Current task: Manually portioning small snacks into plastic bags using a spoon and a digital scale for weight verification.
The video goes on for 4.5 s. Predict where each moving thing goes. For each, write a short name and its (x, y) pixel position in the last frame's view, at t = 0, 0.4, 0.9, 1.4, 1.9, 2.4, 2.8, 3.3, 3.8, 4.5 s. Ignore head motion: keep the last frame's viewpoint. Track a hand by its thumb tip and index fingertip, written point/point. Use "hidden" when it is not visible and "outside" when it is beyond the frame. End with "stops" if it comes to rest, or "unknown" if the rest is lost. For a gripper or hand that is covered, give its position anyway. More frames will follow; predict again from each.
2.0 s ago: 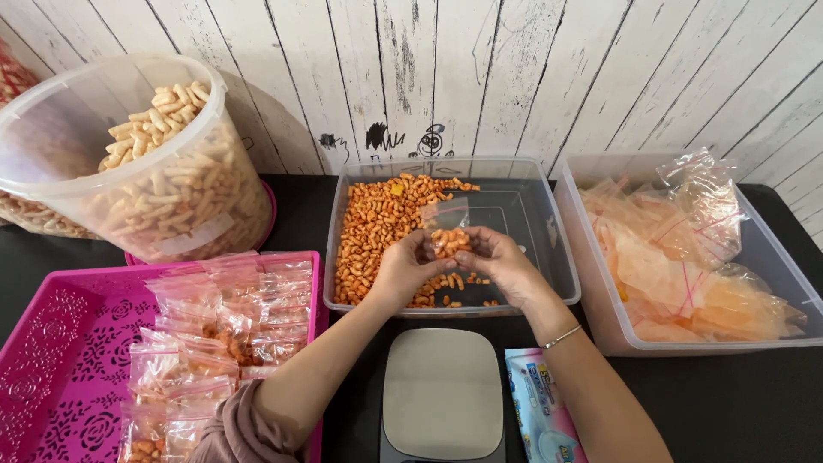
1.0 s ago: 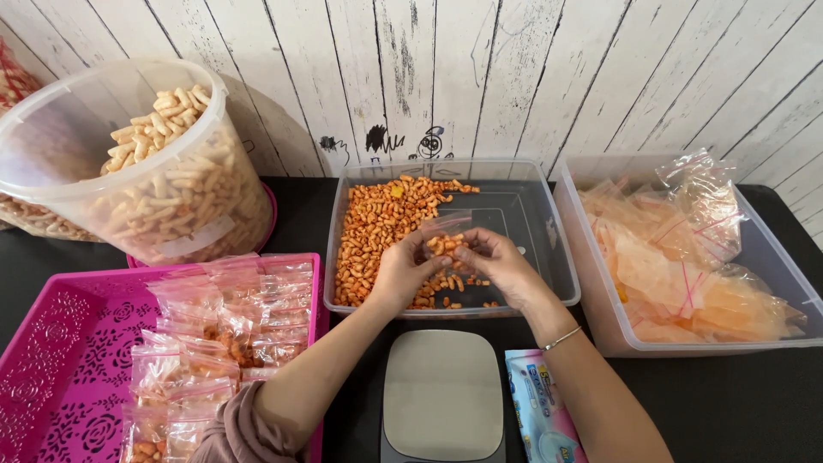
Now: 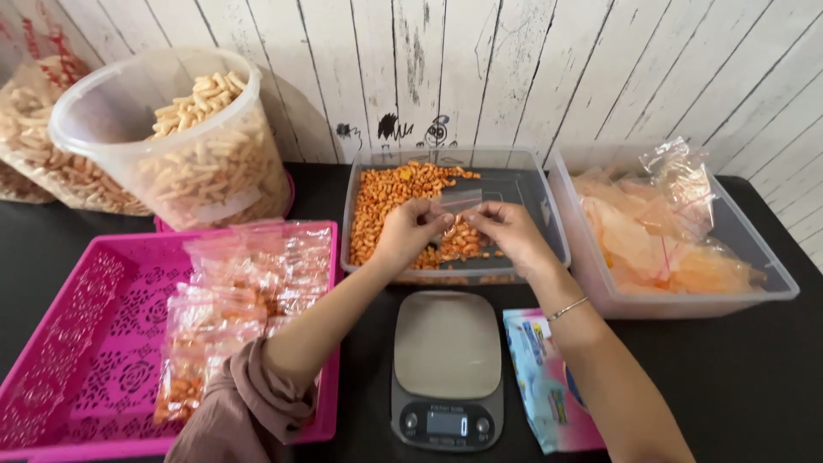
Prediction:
small clear zip bag of orange snacks: (459, 229) (450, 286) (445, 338) (447, 337) (447, 337) (447, 337) (444, 326) (455, 232) (443, 236) (443, 233)
left hand: (450, 221)/(441, 224) (435, 263)/(428, 266) (429, 316)/(421, 301) (404, 277)/(399, 274) (403, 278)/(404, 282) (403, 279)/(405, 283) (428, 288)/(414, 273) (446, 236)/(437, 235) (439, 229)/(436, 230) (441, 223)/(434, 215)
right hand: (466, 216)/(465, 216) (459, 268)/(461, 259) (456, 316)/(459, 306) (510, 276)/(501, 278) (494, 285)/(489, 292) (465, 305)/(468, 301) (460, 300)/(463, 299) (475, 219)/(478, 218) (444, 233)/(445, 221) (443, 221)/(444, 214)

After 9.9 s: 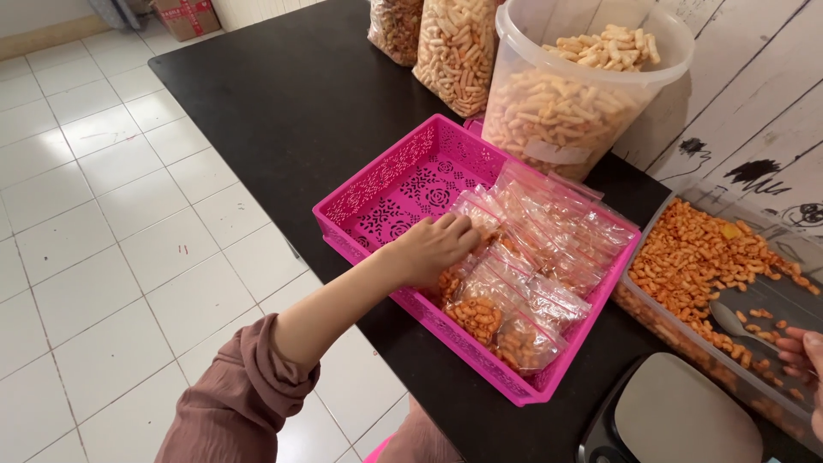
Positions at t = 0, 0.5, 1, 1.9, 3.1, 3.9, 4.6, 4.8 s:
left hand: (441, 269)/(476, 234) (437, 261)/(477, 242) (464, 251)/(458, 247) (745, 332)/(749, 318) (794, 375)/(785, 371) (797, 373)/(788, 378) outside outside
right hand: (801, 336)/(788, 332) (798, 330)/(783, 326) (797, 324)/(782, 321) outside/(821, 337) outside outside outside outside

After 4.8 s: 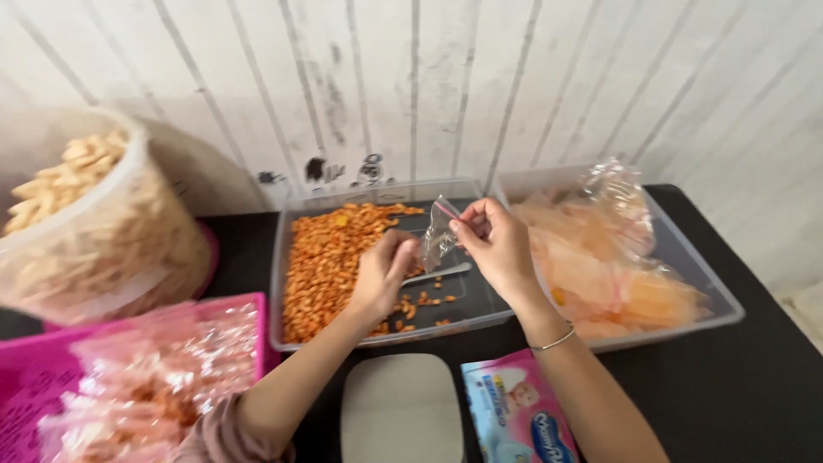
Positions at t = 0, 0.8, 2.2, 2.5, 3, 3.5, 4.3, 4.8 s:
small clear zip bag: (438, 233) (394, 249) (403, 265) (405, 265) (391, 256) (344, 234) stops
metal spoon: (431, 275) (431, 275) (431, 275) (431, 275) (431, 275) (405, 271) (434, 206) (419, 236)
left hand: (410, 242)/(419, 246) (375, 246)/(364, 241) (418, 289)/(399, 229) (413, 281)/(404, 246) (404, 262)/(387, 244) (368, 238)/(340, 224) (357, 237)/(332, 219) (366, 238)/(340, 217)
right hand: (454, 223)/(464, 220) (413, 242)/(425, 245) (408, 256)/(401, 253) (407, 260)/(407, 264) (424, 257)/(422, 253) (410, 277)/(412, 273) (460, 208)/(451, 204) (442, 217)/(425, 225)

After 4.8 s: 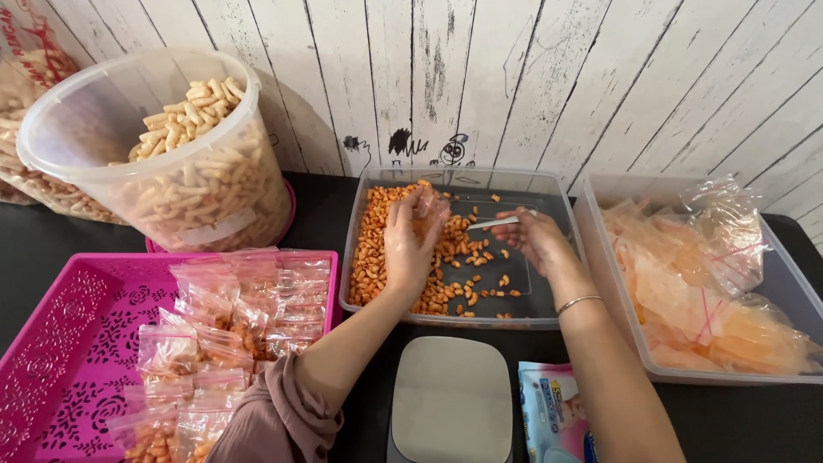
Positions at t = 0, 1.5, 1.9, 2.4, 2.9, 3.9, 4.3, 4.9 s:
small clear zip bag: (426, 208) (428, 216) (419, 209) (422, 211) (442, 223) (441, 222) (433, 218) (449, 247)
metal spoon: (489, 224) (511, 191) (483, 231) (487, 236) (515, 197) (492, 195) (516, 195) (487, 251)
left hand: (445, 216)/(422, 191) (444, 219)/(424, 201) (435, 214)/(417, 200) (436, 214)/(415, 194) (460, 228)/(439, 204) (456, 225)/(438, 202) (451, 221)/(431, 202) (475, 234)/(450, 232)
right hand: (520, 208)/(499, 214) (569, 178)/(538, 188) (516, 209)/(494, 219) (532, 212)/(509, 222) (575, 173)/(545, 182) (527, 180)/(506, 189) (578, 184)/(547, 190) (518, 238)/(533, 229)

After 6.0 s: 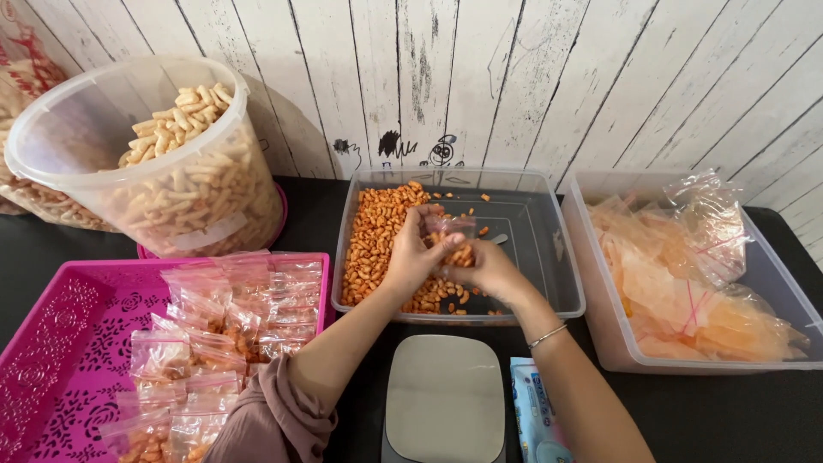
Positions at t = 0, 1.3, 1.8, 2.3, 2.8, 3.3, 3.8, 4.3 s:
small clear zip bag: (453, 242) (466, 258) (462, 256) (463, 264) (458, 230) (460, 230) (456, 233) (457, 237)
left hand: (464, 237)/(440, 212) (454, 247)/(450, 252) (452, 243)/(447, 254) (451, 238)/(451, 256) (460, 253)/(449, 242) (462, 258)/(450, 235) (459, 247)/(448, 239) (459, 236)/(454, 229)
right hand: (437, 274)/(441, 258) (465, 237)/(466, 240) (464, 236)/(464, 245) (464, 236)/(459, 247) (462, 241)/(462, 239) (462, 245)/(464, 234) (466, 239)/(466, 237) (467, 241)/(466, 231)

